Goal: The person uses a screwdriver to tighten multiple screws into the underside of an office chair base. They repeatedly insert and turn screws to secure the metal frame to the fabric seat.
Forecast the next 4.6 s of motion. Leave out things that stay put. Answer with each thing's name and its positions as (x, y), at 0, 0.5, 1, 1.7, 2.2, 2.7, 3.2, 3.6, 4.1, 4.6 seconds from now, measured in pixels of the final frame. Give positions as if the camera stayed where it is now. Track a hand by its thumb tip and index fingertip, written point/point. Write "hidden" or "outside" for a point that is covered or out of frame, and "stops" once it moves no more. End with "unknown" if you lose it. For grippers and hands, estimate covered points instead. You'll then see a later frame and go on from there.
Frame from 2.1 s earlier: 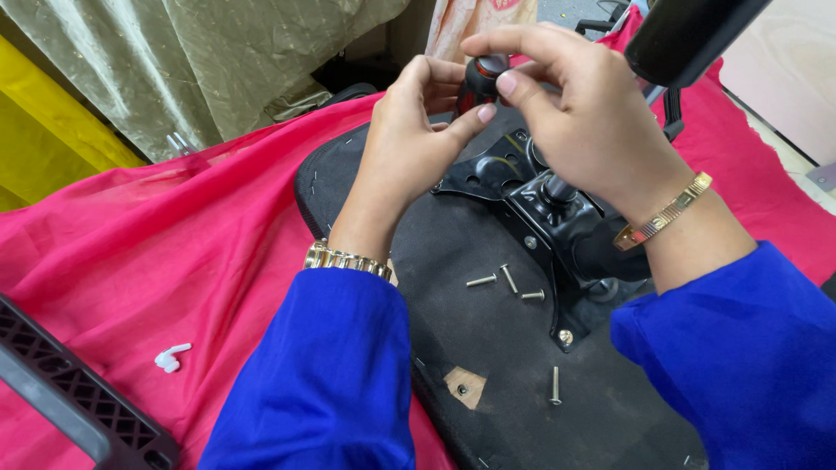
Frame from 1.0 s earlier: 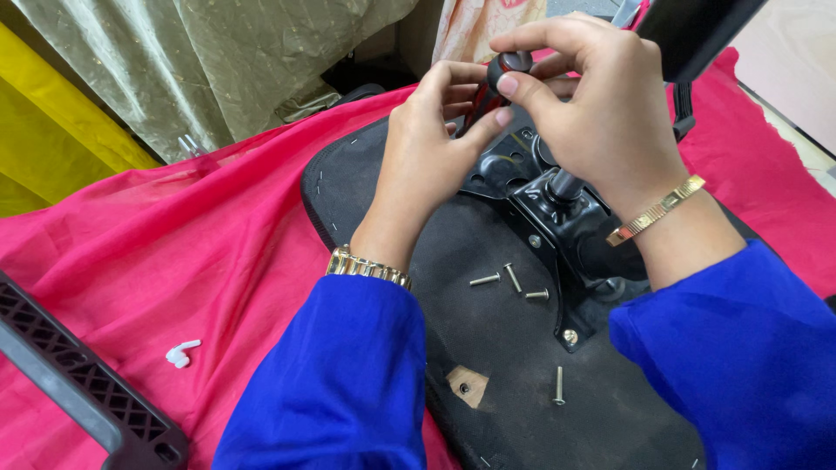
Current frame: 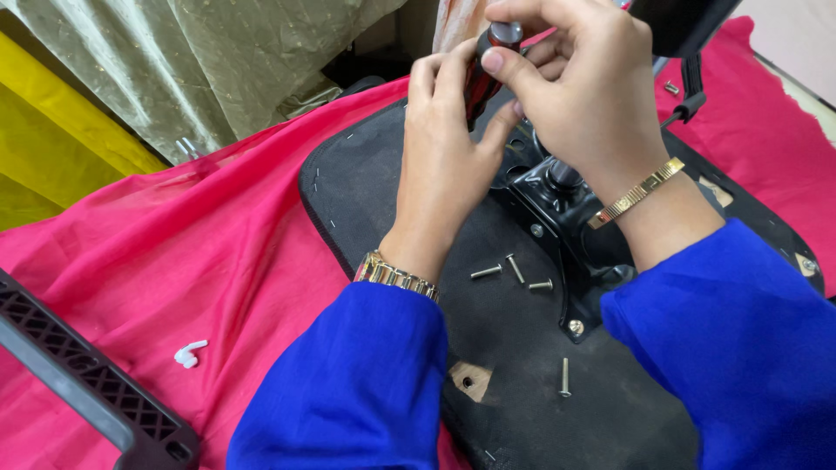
red and black screwdriver: (481, 81) (477, 95) (474, 89) (482, 87) (473, 79) (468, 97) (467, 95) (462, 108) (454, 106) (450, 118)
left hand: (512, 97)/(473, 39) (513, 116)/(471, 59) (506, 112)/(476, 42) (496, 109)/(476, 61) (490, 109)/(465, 78) (495, 123)/(474, 95) (490, 124)/(474, 94) (490, 126)/(463, 91) (479, 108)/(450, 68) (474, 117)/(454, 62)
right hand: (492, 49)/(491, 6) (479, 66)/(487, 21) (496, 65)/(476, 27) (481, 60)/(485, 26) (481, 66)/(475, 19) (474, 79)/(462, 39) (468, 78)/(470, 25) (459, 93)/(474, 43) (451, 93)/(464, 54) (441, 98)/(456, 64)

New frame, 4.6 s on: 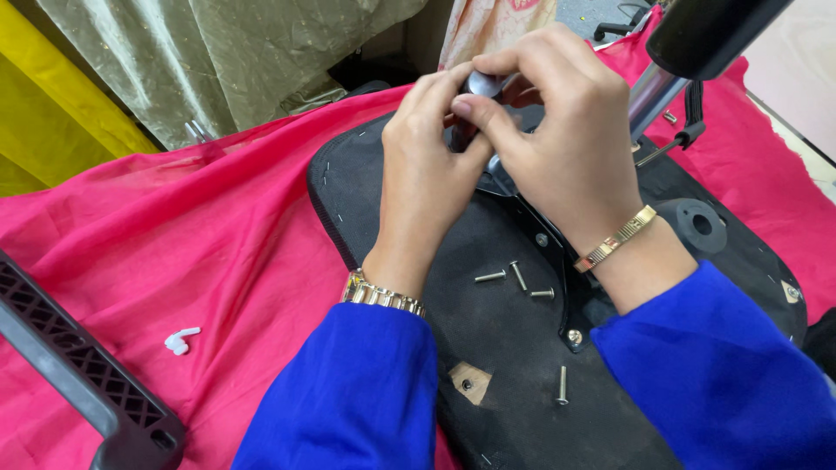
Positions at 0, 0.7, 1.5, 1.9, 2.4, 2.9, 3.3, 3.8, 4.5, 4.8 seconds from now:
red and black screwdriver: (468, 115) (480, 102) (474, 86) (486, 81) (487, 81) (481, 76) (473, 88) stops
left hand: (490, 117)/(477, 61) (494, 118)/(484, 70) (492, 100)/(467, 70) (510, 104)/(492, 83) (507, 109)/(478, 72) (504, 110)/(476, 76) (501, 109)/(474, 66) (507, 107)/(478, 64) (502, 114)/(483, 70) (503, 111)/(487, 78)
right hand: (462, 94)/(481, 61) (473, 102)/(484, 58) (497, 81)/(481, 31) (476, 76)/(499, 29) (481, 79)/(509, 32) (481, 73)/(500, 32) (469, 76)/(490, 40) (476, 66)/(490, 27) (473, 78)/(490, 39) (490, 85)/(482, 43)

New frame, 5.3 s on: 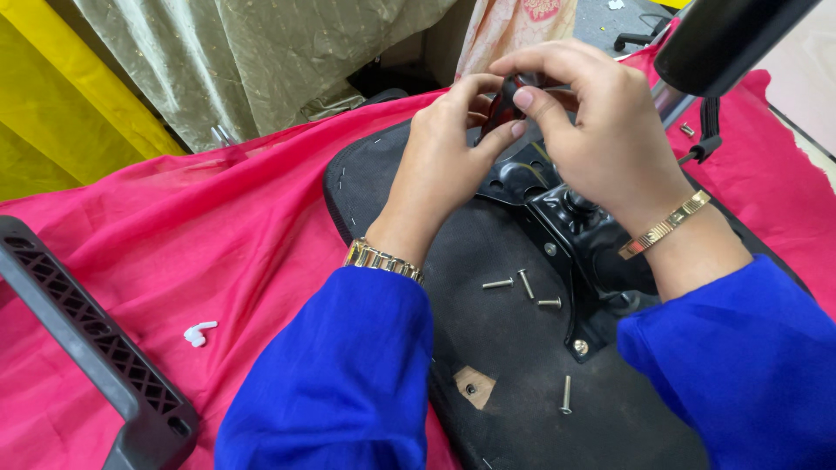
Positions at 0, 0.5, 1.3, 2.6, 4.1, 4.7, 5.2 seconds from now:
left hand: (526, 131)/(502, 89) (519, 116)/(502, 88) (522, 121)/(504, 91) (523, 139)/(505, 95) (514, 140)/(500, 120) (517, 138)/(496, 129) (511, 132)/(495, 122)
right hand: (515, 94)/(507, 62) (519, 91)/(500, 57) (503, 77)/(514, 56) (531, 110)/(514, 78) (516, 78)/(518, 41) (504, 98)/(507, 52) (494, 76)/(526, 46)

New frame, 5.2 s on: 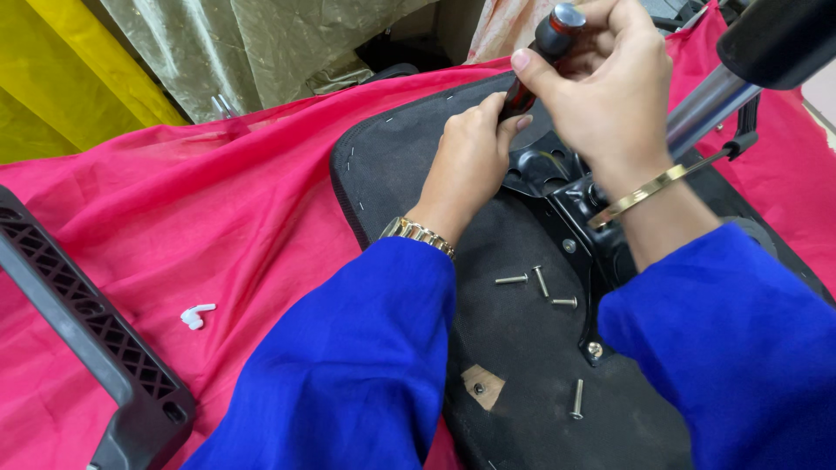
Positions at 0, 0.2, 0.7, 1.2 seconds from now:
red and black screwdriver: (525, 86) (530, 89) (531, 87) (544, 86)
right hand: (516, 52)/(555, 19) (547, 85)/(540, 22) (526, 63)/(558, 21) (547, 96)/(563, 28)

